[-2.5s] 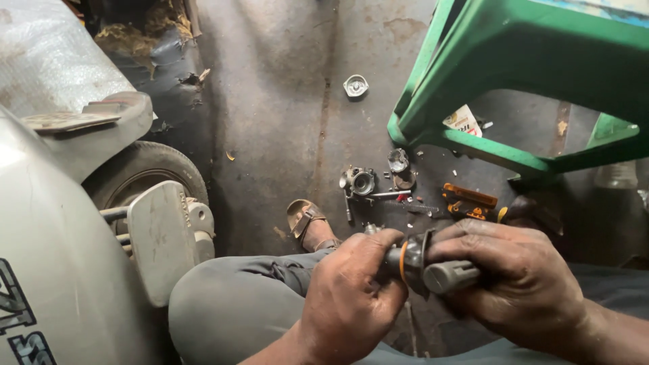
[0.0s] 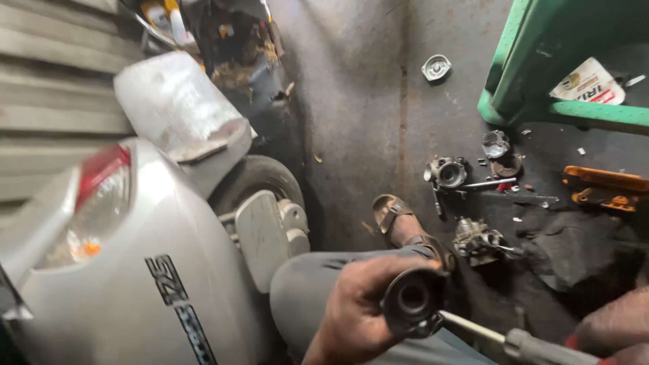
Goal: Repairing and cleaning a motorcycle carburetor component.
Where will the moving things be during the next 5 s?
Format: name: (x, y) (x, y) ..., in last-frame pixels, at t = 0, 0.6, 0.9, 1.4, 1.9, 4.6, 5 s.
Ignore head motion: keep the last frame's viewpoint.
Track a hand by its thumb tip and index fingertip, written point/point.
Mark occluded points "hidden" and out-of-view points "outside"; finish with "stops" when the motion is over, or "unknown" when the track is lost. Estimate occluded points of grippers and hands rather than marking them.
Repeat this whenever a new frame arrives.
black cylindrical carburetor part with orange ring: (413, 299) outside outside outside outside outside outside
left hand: (429, 315)/(433, 281) outside outside outside outside outside outside

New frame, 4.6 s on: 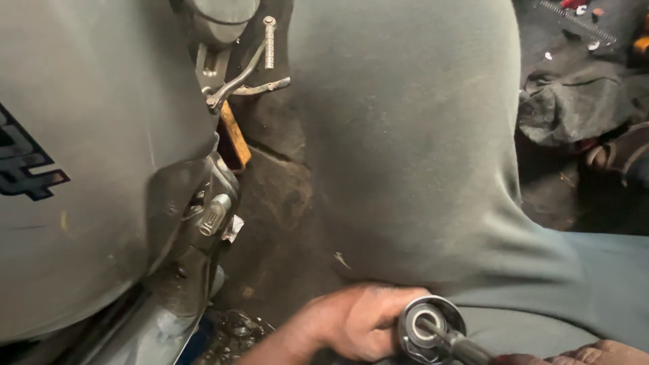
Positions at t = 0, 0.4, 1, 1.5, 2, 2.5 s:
black cylindrical carburetor part with orange ring: (429, 328) (425, 325) (422, 332) (442, 338) (624, 338) outside
gray-handled screwdriver: hidden hidden (453, 346) (469, 352) (562, 336) outside
left hand: (415, 339)/(436, 328) (414, 333)/(429, 324) (417, 341)/(432, 328) (430, 338)/(440, 304) (575, 338)/(589, 306) outside

